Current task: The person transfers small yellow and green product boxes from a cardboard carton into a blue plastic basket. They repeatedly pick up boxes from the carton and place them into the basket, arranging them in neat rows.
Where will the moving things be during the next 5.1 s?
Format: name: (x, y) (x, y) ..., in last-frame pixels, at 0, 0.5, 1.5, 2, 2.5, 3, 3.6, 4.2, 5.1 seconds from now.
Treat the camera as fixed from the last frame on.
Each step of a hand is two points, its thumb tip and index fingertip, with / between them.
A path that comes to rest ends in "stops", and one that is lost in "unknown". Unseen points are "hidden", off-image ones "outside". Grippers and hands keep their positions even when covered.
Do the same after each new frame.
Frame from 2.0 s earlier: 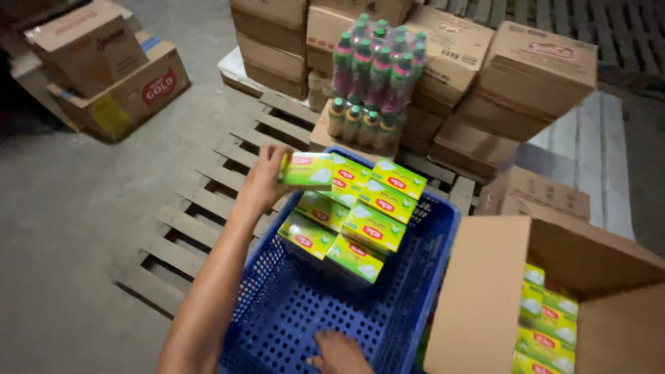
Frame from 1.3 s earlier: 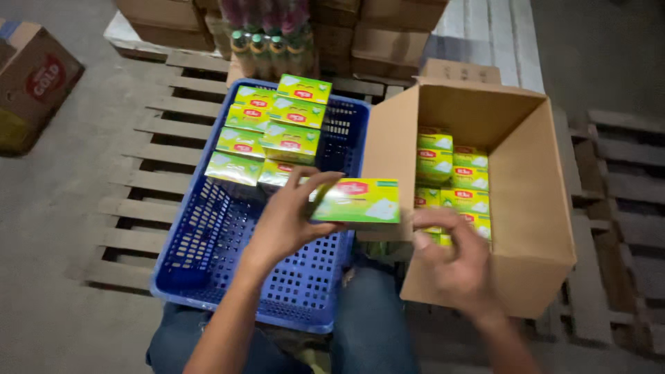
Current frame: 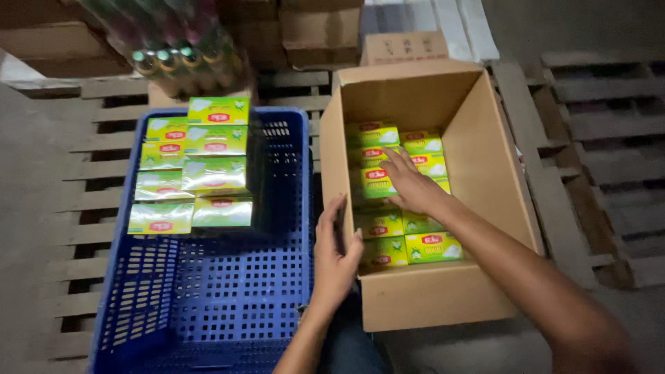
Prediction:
yellow-green tea box: (161, 218) (161, 218) (161, 218) (161, 218) (161, 218) (161, 218) (161, 218) (164, 222) (137, 270)
left hand: (359, 236)/(343, 197) (356, 232)/(342, 201) (356, 234)/(335, 196) (358, 240)/(342, 196) (354, 256)/(334, 214) (183, 284)/(164, 255) (137, 221)/(130, 208) (141, 227)/(136, 203) (161, 291)/(115, 267)
right hand: (391, 201)/(381, 165) (387, 202)/(369, 172) (404, 204)/(365, 169) (380, 210)/(365, 173) (375, 174)/(370, 149) (216, 277)/(201, 271) (254, 279)/(256, 258) (249, 279)/(250, 260) (246, 284)/(242, 268)

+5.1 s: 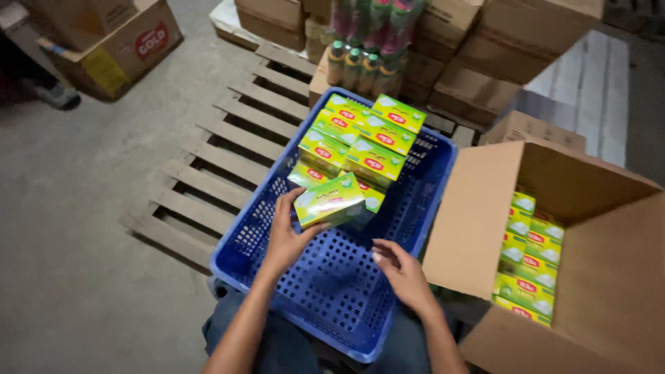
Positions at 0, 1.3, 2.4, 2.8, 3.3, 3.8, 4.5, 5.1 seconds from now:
yellow-green tea box: (329, 201) (540, 273) (488, 264) (487, 264) (494, 263) (503, 271) stops
left hand: (327, 225)/(305, 190) (514, 277)/(515, 247) (516, 275)/(518, 249) (513, 276)/(517, 249) (508, 274)/(510, 249) (509, 277)/(513, 248) (361, 271)/(361, 242) (325, 222)/(326, 182)
right hand: (376, 258)/(373, 243) (549, 302)/(550, 261) (486, 287)/(493, 244) (490, 289)/(495, 242) (486, 286)/(522, 233) (522, 256)/(567, 228) (393, 284)/(386, 264) (336, 291)/(338, 271)

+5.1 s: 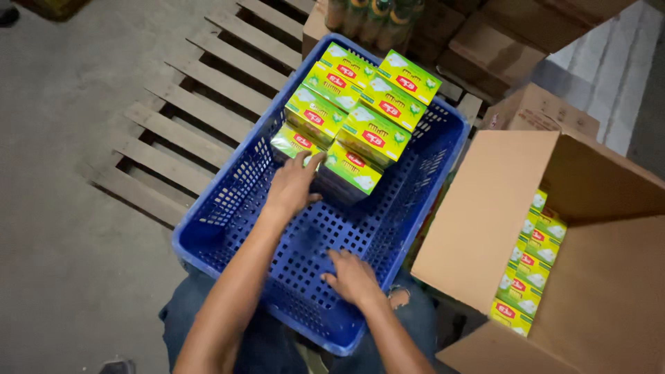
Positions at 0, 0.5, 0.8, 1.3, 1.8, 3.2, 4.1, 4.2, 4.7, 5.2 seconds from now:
yellow-green tea box: (352, 168) (359, 169) (358, 172) (327, 174) (434, 243) (512, 299) (496, 296) (503, 300) (495, 298) (499, 302)
left hand: (318, 201)/(323, 154) (331, 185)/(348, 141) (332, 189)/(344, 145) (305, 195)/(311, 154) (385, 259)/(415, 193) (527, 290)/(548, 254) (532, 288)/(546, 265) (530, 289)/(542, 263) (524, 284)/(514, 242) (529, 289)/(520, 244)
right hand: (324, 276)/(328, 253) (319, 286)/(324, 263) (318, 287)/(323, 265) (318, 277)/(320, 255) (547, 298)/(563, 235) (497, 319)/(482, 276) (486, 314)/(496, 263) (491, 305)/(522, 266) (491, 297)/(492, 300) (531, 248)/(535, 250)

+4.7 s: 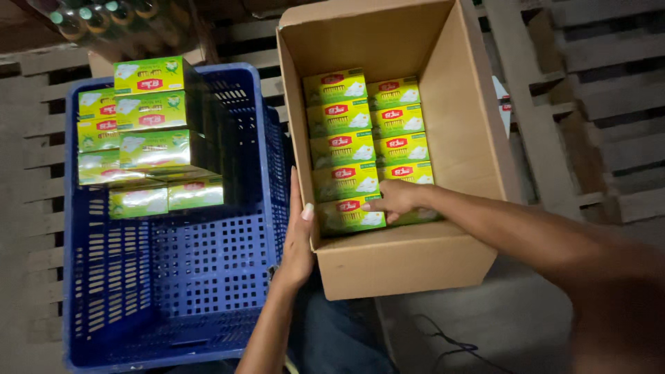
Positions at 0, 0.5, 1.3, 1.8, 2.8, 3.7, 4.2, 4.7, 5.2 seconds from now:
yellow-green tea box: (155, 149) (155, 149) (155, 149) (155, 149) (155, 149) (151, 157) (172, 199) (354, 208) (403, 122)
left hand: (308, 206)/(295, 169) (312, 208)/(298, 168) (306, 210)/(292, 173) (307, 211)/(289, 176) (132, 211)/(92, 184) (154, 188)/(119, 145) (168, 239)/(132, 183) (326, 243)/(332, 166) (343, 212)/(337, 170)
right hand: (363, 209)/(380, 204) (352, 147)/(378, 138) (342, 97)/(362, 95) (326, 113)/(320, 118) (241, 277)/(247, 257) (208, 306)/(207, 289) (202, 345)/(190, 323) (372, 259)/(358, 171) (425, 147)/(414, 104)

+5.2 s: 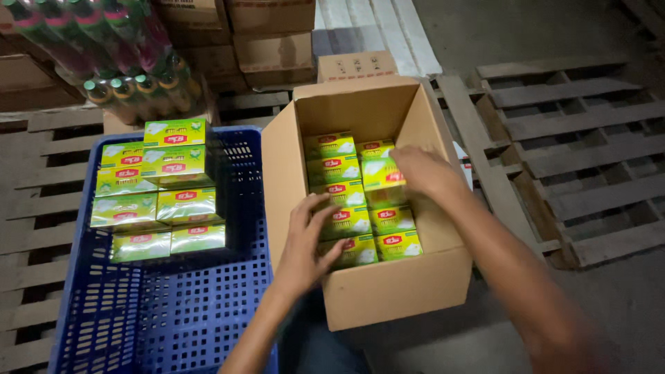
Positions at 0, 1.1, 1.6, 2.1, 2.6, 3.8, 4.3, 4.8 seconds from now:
yellow-green tea box: (387, 175) (381, 143) stops
yellow-green tea box: (173, 161) (173, 161) (173, 161) (173, 161) (173, 161) (173, 161) (177, 166) (161, 177)
left hand: (345, 242)/(341, 206) (341, 232)/(342, 215) (341, 232)/(342, 218) (335, 233)/(336, 219) (257, 304)/(257, 282) (146, 182)/(144, 152) (144, 184)/(144, 154) (156, 200)/(126, 169)
right hand: (405, 195)/(394, 161) (369, 154)/(385, 136) (387, 153)/(390, 140) (397, 159)/(390, 140) (240, 261)/(227, 246) (214, 347)/(204, 322) (216, 349)/(207, 324) (203, 347)/(192, 327)

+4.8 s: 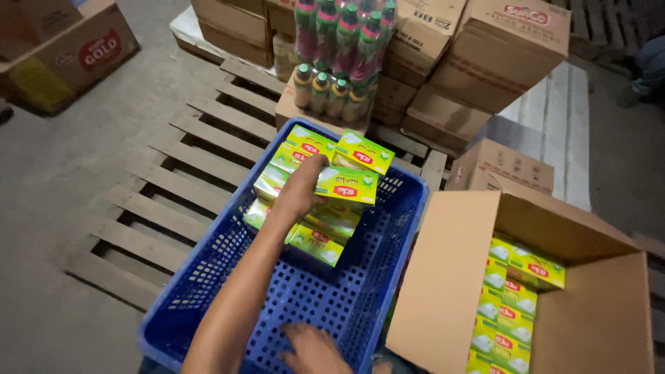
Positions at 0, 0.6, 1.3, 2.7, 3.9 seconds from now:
yellow-green tea box: (346, 186) (483, 320) (560, 358) (528, 293) (535, 296)
left hand: (328, 202)/(327, 165) (455, 350)/(454, 275) (507, 373)/(543, 325) (517, 367)/(513, 311) (307, 331)/(304, 306)
right hand: (287, 357)/(282, 326) outside outside/(575, 340) (522, 304)/(531, 275) (342, 320)/(340, 292)

